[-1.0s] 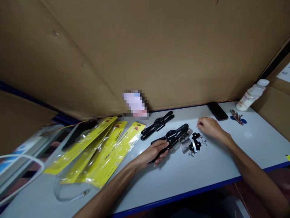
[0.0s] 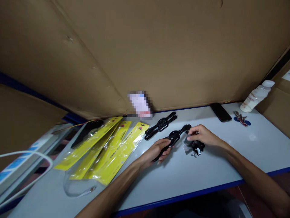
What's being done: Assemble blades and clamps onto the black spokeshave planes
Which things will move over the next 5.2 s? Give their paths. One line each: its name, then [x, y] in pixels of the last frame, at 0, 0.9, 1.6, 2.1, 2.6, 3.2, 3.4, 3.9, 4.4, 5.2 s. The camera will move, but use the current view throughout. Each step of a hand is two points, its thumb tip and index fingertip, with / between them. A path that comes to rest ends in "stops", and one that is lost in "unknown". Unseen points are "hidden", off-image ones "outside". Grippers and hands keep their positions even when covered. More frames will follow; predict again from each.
flat steel blade: [187, 142] [187, 142] [187, 142] [188, 142] [190, 138] [189, 138] [187, 141] [183, 146] [177, 143] [177, 142]
right hand: [187, 138]/[190, 139] [188, 135]/[185, 127] [192, 138]/[186, 132] [191, 143]/[192, 137] [190, 136]/[194, 138] [188, 134]/[185, 130] [186, 141]/[186, 140] [183, 142]/[186, 143] [180, 140]/[184, 142] [178, 142]/[182, 144]

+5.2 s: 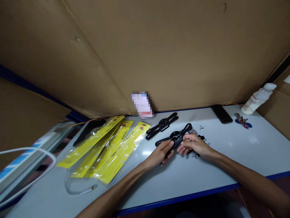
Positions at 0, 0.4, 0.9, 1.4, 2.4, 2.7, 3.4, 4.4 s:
black spokeshave plane: [177, 141] [177, 140] [177, 140] [176, 140] [178, 144] [178, 146] [177, 148] [177, 151]
small silver thumb screw: [202, 127] [202, 127] [202, 127] [200, 122] [182, 137] [176, 142] hidden hidden
left hand: [177, 142]/[174, 150] [176, 141]/[173, 150] [177, 141]/[174, 150] [176, 141]/[171, 151] [179, 143]/[173, 153] [179, 144]/[175, 152] [179, 145]/[175, 151] [181, 146]/[179, 153]
right hand: [179, 143]/[183, 145] [178, 142]/[182, 143] [178, 142]/[182, 144] [199, 124]/[198, 127] [184, 135]/[182, 137] [178, 139]/[177, 144] [177, 143]/[176, 146] [178, 142]/[178, 146]

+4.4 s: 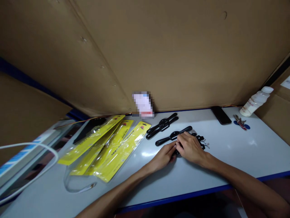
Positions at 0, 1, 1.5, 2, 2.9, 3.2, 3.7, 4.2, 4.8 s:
left hand: [181, 146]/[179, 152] [179, 148]/[181, 150] [178, 147]/[179, 149] [178, 146]/[182, 147] [179, 147]/[183, 146] [179, 147]/[182, 148] [180, 147]/[183, 148] stops
right hand: [178, 142]/[178, 145] [179, 143]/[178, 147] [178, 143]/[178, 147] [178, 142]/[179, 145] [180, 142]/[181, 146] [179, 147]/[180, 147] [178, 146]/[178, 150] [179, 145]/[181, 151] [182, 144]/[182, 149]

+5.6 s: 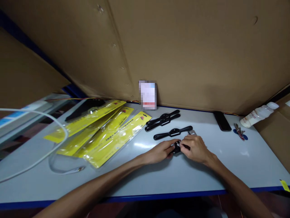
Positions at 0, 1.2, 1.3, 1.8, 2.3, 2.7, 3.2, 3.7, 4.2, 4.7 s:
black spokeshave plane: [177, 148] [180, 149] [183, 143] [203, 119] stops
flat steel blade: [192, 133] [192, 133] [192, 133] [192, 133] [193, 134] [196, 134] [184, 137] [177, 136] [174, 132] [175, 134]
small silver thumb screw: [178, 144] [179, 146] [182, 140] [203, 118] stops
left hand: [177, 147]/[181, 147] [176, 144]/[178, 137] [171, 133]/[175, 130] [172, 135]/[173, 127] [170, 133]/[169, 135] [170, 128]/[167, 133] [175, 132]/[170, 139] [178, 135]/[174, 143] [176, 135]/[169, 141] [175, 137]/[168, 143]
right hand: [181, 144]/[181, 149] [180, 138]/[186, 146] [185, 132]/[189, 141] [205, 122]/[204, 123] [195, 136]/[192, 131] [195, 137]/[193, 131] [184, 135]/[188, 138] [179, 137]/[182, 140] [196, 128]/[193, 128] [200, 146]/[198, 140]

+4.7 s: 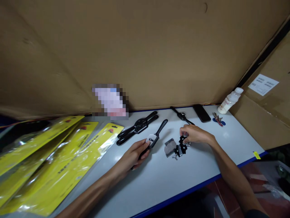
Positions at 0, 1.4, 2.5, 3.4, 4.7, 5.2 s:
black spokeshave plane: [152, 140] [158, 151] [159, 150] [158, 150] [156, 145] [156, 145]
black clamp plate: [183, 139] [156, 150] [156, 150] [155, 150] [154, 144] [154, 145]
small silver thumb screw: hidden hidden hidden hidden [186, 138] [184, 132]
left hand: [154, 142]/[147, 150] [159, 146]/[152, 157] [159, 150]/[151, 159] [159, 149]/[150, 159] [156, 143]/[149, 154] [157, 144]/[148, 155]
right hand: [185, 143]/[182, 138] [160, 145]/[155, 149] [163, 155]/[161, 149] [162, 155]/[158, 148] [191, 137]/[187, 139] [189, 133]/[185, 134]

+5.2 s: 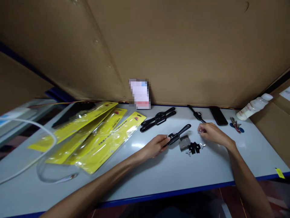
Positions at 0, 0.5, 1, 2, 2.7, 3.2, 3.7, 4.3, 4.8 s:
black spokeshave plane: [174, 138] [175, 142] [175, 143] [173, 141] [173, 144] stops
small silver thumb screw: [199, 132] [179, 135] [174, 139] [171, 139] [171, 140] [171, 141] [172, 140] [171, 141] [174, 140]
left hand: [174, 137]/[165, 146] [175, 141]/[167, 149] [176, 141]/[168, 148] [176, 141]/[169, 147] [175, 142]/[171, 147] [176, 143]/[171, 148] [176, 143]/[172, 148] [175, 143]/[171, 149] [175, 143]/[169, 148]
right hand: [204, 134]/[200, 134] [181, 135]/[178, 136] [177, 137]/[170, 139] [173, 139]/[169, 142] [173, 138]/[172, 142] [173, 139]/[172, 144] [175, 138]/[175, 141] [173, 136]/[174, 140] [176, 135]/[178, 141]

